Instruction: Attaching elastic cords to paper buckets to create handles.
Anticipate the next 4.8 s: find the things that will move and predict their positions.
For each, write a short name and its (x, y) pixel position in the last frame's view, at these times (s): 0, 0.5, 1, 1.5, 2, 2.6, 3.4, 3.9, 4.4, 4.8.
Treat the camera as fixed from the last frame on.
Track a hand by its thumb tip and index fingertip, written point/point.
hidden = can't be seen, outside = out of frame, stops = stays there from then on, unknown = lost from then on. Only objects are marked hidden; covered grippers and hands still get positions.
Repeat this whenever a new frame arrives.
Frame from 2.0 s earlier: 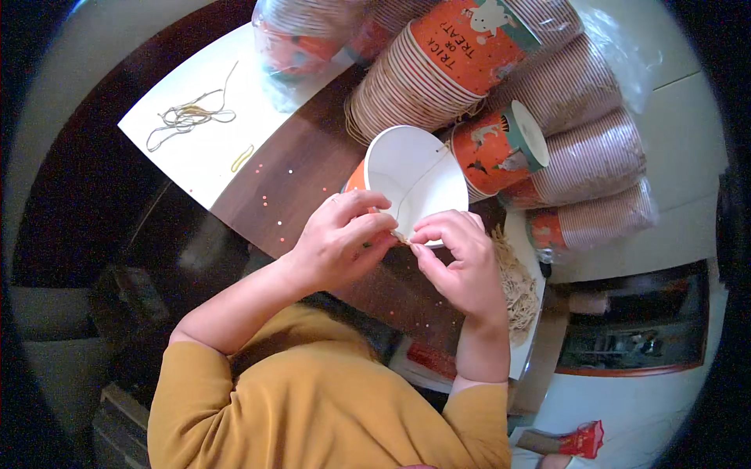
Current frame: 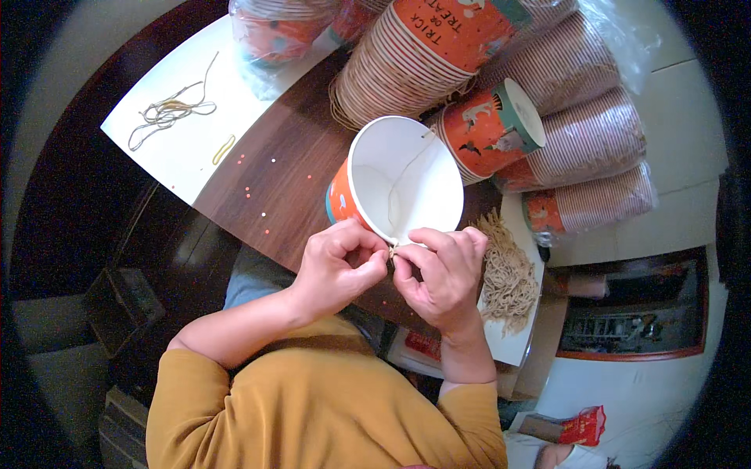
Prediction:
tan elastic cord: (392, 197) (391, 200) (392, 202) (385, 201) (388, 199) (386, 199) (387, 198) (386, 199) (387, 199) (392, 221)
left hand: (382, 253)/(378, 252) (379, 257)/(378, 249) (380, 257)/(377, 253) (376, 258)/(373, 256) (369, 259)/(368, 253) (373, 256)/(369, 253) (372, 255)/(369, 246) (367, 261)/(362, 258) (358, 269)/(368, 259) (369, 249)/(387, 234)
right hand: (402, 259)/(407, 250) (401, 260)/(406, 254) (398, 262)/(403, 257) (398, 262)/(398, 247) (393, 260)/(395, 249) (396, 258)/(398, 249) (398, 256)/(398, 250) (398, 255)/(399, 248) (410, 263)/(408, 250) (422, 276)/(425, 268)

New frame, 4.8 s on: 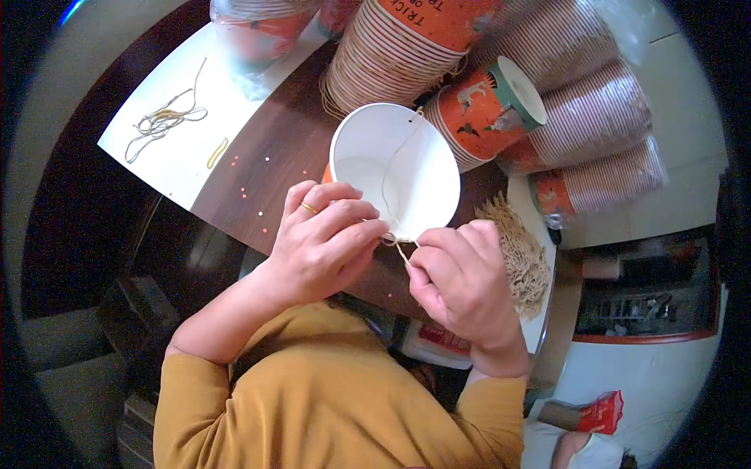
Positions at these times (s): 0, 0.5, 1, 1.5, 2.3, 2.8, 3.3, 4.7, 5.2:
orange Halloween paper bucket: (393, 171) (396, 171) (397, 180) (406, 184) (409, 201) (409, 201) (409, 201) (395, 157) (384, 154)
tan elastic cord: (387, 211) (392, 203) (397, 247) (383, 225) (377, 230) (338, 206) (383, 229) (373, 204) (366, 204)
left hand: (366, 241)/(383, 225) (377, 252)/(395, 233) (369, 253)/(377, 237) (355, 241)/(364, 231) (361, 221)/(359, 215) (350, 229)/(351, 223) (372, 231)/(374, 222) (350, 227)/(351, 221) (337, 229)/(341, 219)
right hand: (422, 266)/(423, 257) (416, 274)/(419, 268) (426, 255)/(438, 250) (397, 233)/(399, 227) (408, 230)/(409, 219) (368, 165)/(371, 145) (394, 245)/(404, 243) (368, 232)/(356, 219) (371, 225)/(359, 217)

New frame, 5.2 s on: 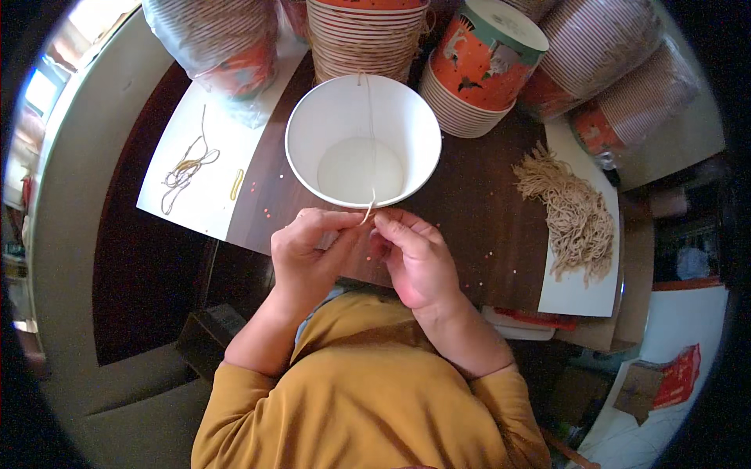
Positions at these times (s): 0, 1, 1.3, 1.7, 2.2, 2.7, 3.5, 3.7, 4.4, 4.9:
orange Halloween paper bucket: (363, 142) (364, 138) (364, 138) (355, 140) (355, 137) (356, 139) (348, 140) (345, 140) (347, 141) (350, 134)
tan elastic cord: (373, 195) (373, 191) (370, 190) (364, 191) (370, 188) (369, 191) (357, 194) (356, 193) (349, 199) (348, 192)
left hand: (352, 227)/(351, 216) (356, 218)/(352, 213) (356, 222)/(352, 215) (355, 220)/(353, 212) (353, 218)/(351, 210) (362, 222)/(360, 212) (341, 217)/(340, 212) (342, 218)/(338, 212) (331, 216)/(327, 216) (337, 215)/(335, 216)

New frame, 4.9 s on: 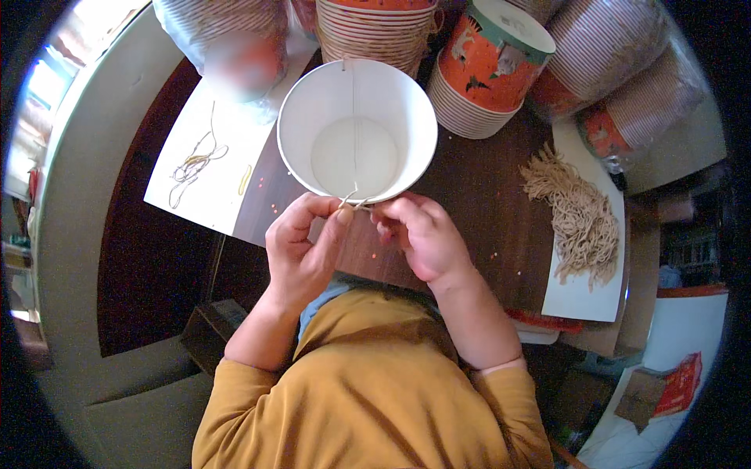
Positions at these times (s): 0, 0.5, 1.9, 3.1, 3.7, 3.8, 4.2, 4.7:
orange Halloween paper bucket: (357, 132) (357, 138) (357, 158) (419, 37) outside outside outside outside
tan elastic cord: (354, 190) (361, 189) (311, 190) hidden hidden hidden hidden hidden
left hand: (343, 212)/(341, 213) (358, 216)/(355, 209) (304, 220)/(310, 217) (371, 164)/outside outside outside (357, 20)/outside (497, 108)/(439, 48)
right hand: (385, 203)/(370, 208) (368, 228)/(377, 210) (387, 213)/(406, 177) (448, 168)/(544, 22) outside outside (496, 46)/(514, 25) (495, 38)/(510, 31)

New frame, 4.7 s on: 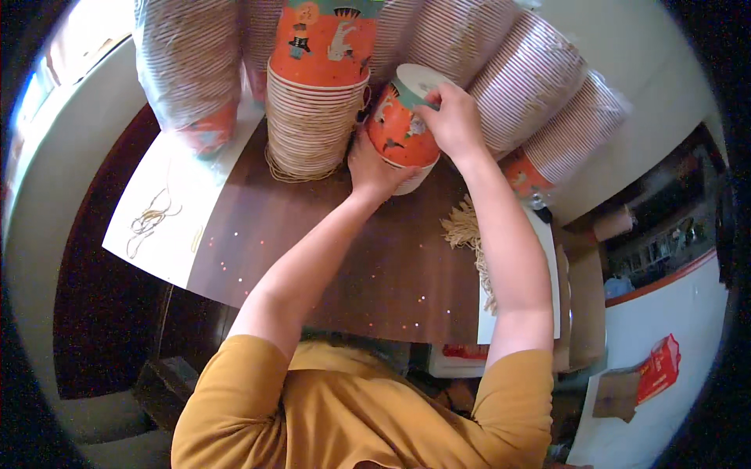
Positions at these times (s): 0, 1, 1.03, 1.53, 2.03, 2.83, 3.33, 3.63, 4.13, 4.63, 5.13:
orange Halloween paper bucket: (411, 117) (484, 52) (497, 42) (426, 200) (344, 222) (354, 222) stops
tan elastic cord: hidden hidden hidden hidden hidden (487, 162) (464, 179) (402, 260) (394, 252) (391, 251) (403, 237)
left hand: (420, 169)/(371, 118) (421, 175)/(378, 126) (420, 175)/(378, 127) (403, 256)/(410, 229) (288, 272)/(297, 260) (407, 200)/(422, 169) (422, 231)/(416, 235) (395, 238)/(395, 234) (388, 242)/(387, 237) (383, 242)/(380, 238) (361, 216)/(368, 201)
right hand: (418, 108)/(432, 101) (536, 29)/(541, 31) (552, 24)/(557, 25) (459, 265)/(453, 259) (491, 231)/(494, 227) (512, 151)/(508, 160) (492, 156)/(488, 169) (450, 204)/(442, 168) (400, 240)/(406, 233) (398, 238)/(401, 229) (392, 199)/(388, 195)

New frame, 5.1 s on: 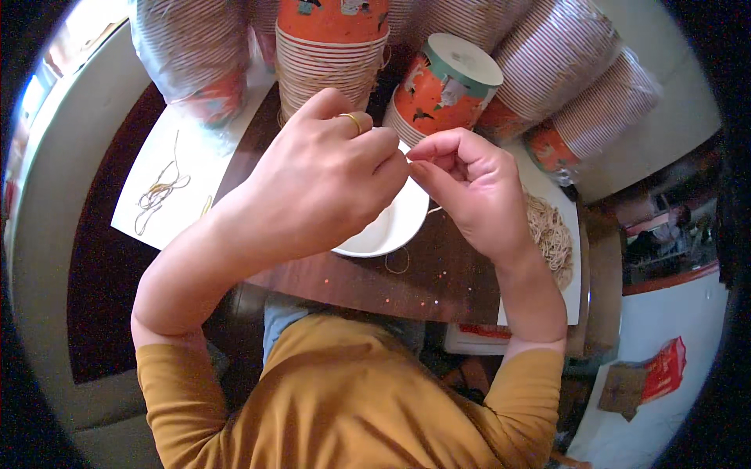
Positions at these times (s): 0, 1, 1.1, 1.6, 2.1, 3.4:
orange Halloween paper bucket: (375, 211) (379, 193) (376, 194) (373, 188) (375, 188) (381, 193)
tan elastic cord: (425, 209) (401, 253) (407, 251) (403, 256) (402, 257) (398, 261)
left hand: (376, 183)/(384, 167) (338, 255)/(349, 235) (332, 250)/(341, 236) (329, 237)/(340, 226) (328, 235)/(339, 224) (349, 245)/(335, 224)
right hand: (412, 164)/(407, 160) (416, 246)/(416, 242) (420, 240)/(420, 232) (383, 225)/(387, 223) (371, 231)/(374, 230) (359, 235)/(365, 235)

